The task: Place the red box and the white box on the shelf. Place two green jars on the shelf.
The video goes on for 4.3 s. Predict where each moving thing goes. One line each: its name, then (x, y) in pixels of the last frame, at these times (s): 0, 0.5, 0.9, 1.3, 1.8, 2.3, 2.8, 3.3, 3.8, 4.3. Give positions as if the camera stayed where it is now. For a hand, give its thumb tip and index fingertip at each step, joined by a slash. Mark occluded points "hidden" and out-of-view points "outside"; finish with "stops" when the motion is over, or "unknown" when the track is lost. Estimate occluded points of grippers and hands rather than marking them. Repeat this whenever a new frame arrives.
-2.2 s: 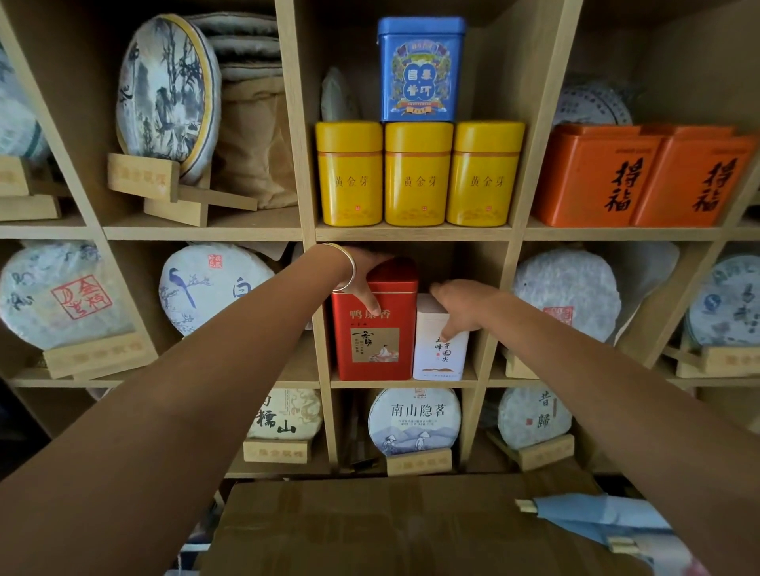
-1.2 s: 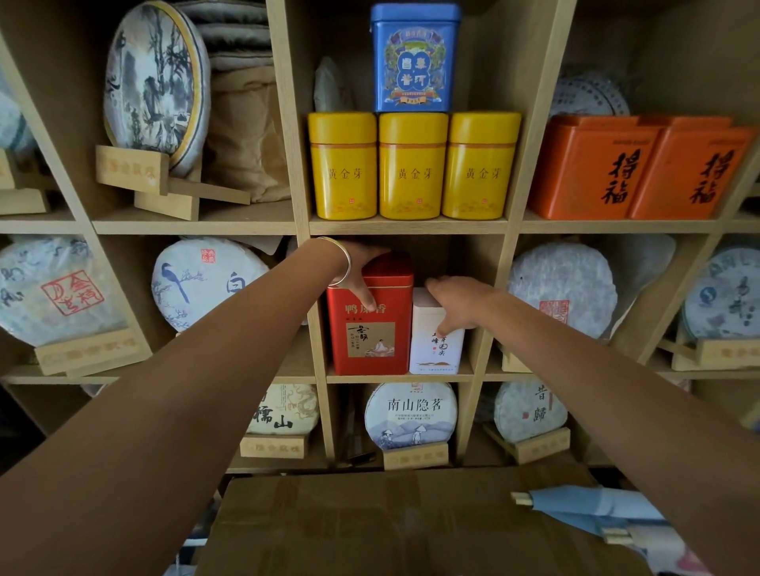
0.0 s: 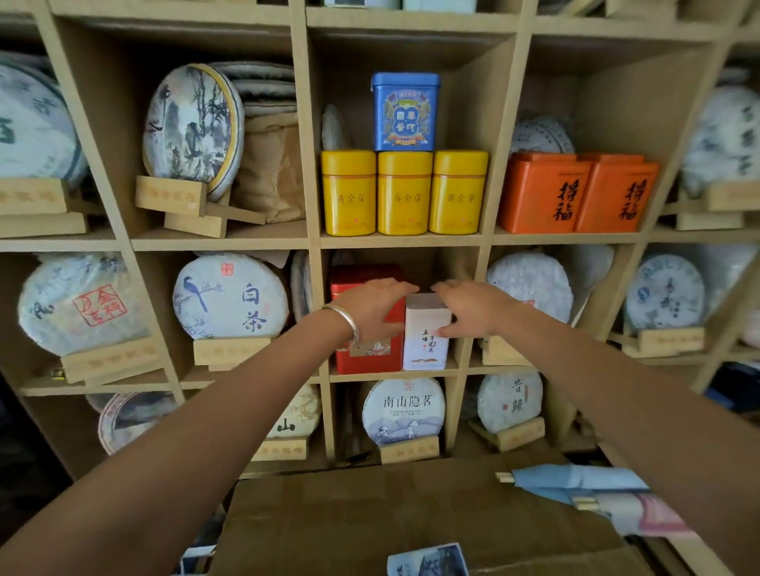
left hand: (404, 324)/(416, 283) (677, 403)/(681, 359) unknown
right hand: (436, 333)/(435, 294) outside unknown

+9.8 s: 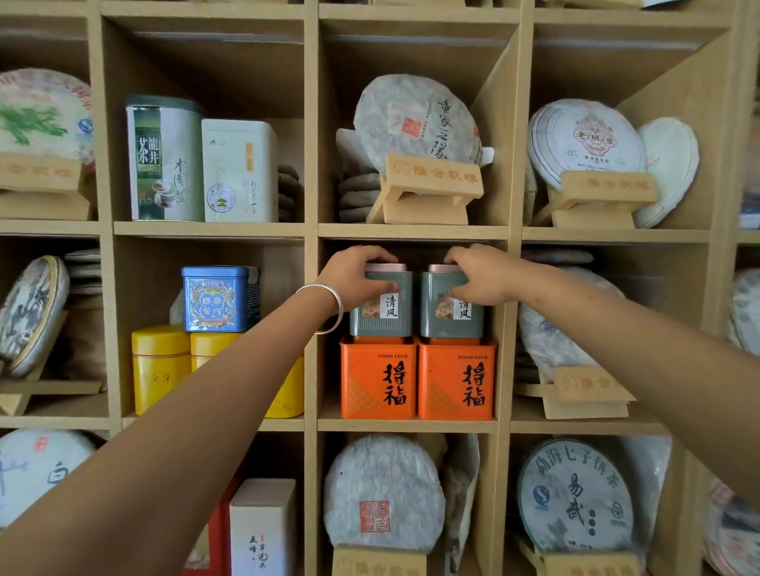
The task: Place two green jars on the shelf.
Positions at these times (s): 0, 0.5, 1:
left hand: (396, 286)/(397, 262) (398, 285)/(398, 262) (396, 274)/(396, 247)

